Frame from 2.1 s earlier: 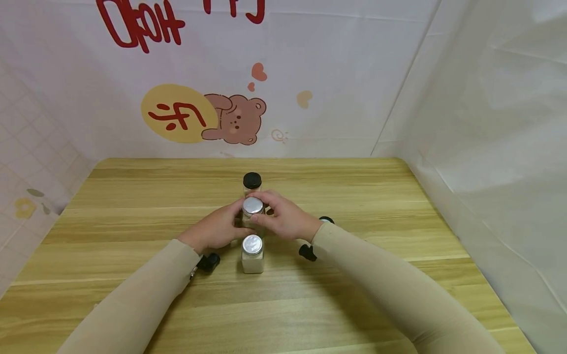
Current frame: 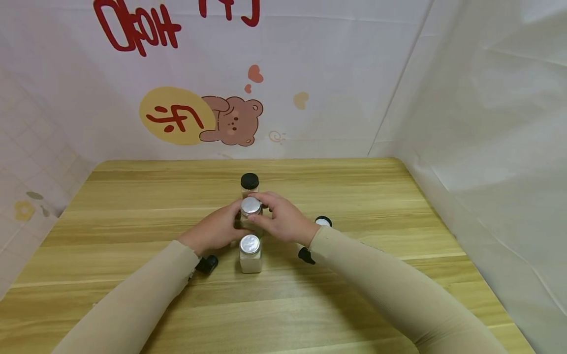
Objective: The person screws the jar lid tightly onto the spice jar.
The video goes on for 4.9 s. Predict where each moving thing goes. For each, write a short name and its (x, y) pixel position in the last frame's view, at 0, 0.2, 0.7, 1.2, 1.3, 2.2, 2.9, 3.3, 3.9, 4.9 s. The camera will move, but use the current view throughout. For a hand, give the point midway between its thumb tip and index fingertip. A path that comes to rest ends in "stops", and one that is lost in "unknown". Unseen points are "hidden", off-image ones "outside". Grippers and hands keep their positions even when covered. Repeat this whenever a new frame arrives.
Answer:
black jar lid with white liner: (322, 222) (322, 222) (322, 222) (322, 222) (322, 222) (324, 224) (324, 226) (322, 227) (316, 228) (300, 234)
left hand: (255, 218) (255, 219) (244, 221) (231, 234) (231, 239) (250, 254) (252, 256) stops
right hand: (247, 207) (247, 207) (277, 202) (304, 214) (308, 216) (323, 228) (323, 229) (321, 230) (315, 232) (299, 240)

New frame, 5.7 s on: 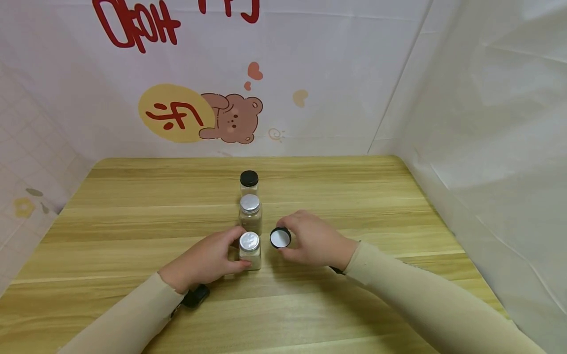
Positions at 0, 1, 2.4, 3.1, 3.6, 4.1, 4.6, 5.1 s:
black jar lid with white liner: (281, 238) (272, 240) (265, 237) (259, 238) (253, 240) (251, 241) stops
right hand: (279, 243) (269, 245) (260, 244) (254, 246) (251, 248) (248, 249) stops

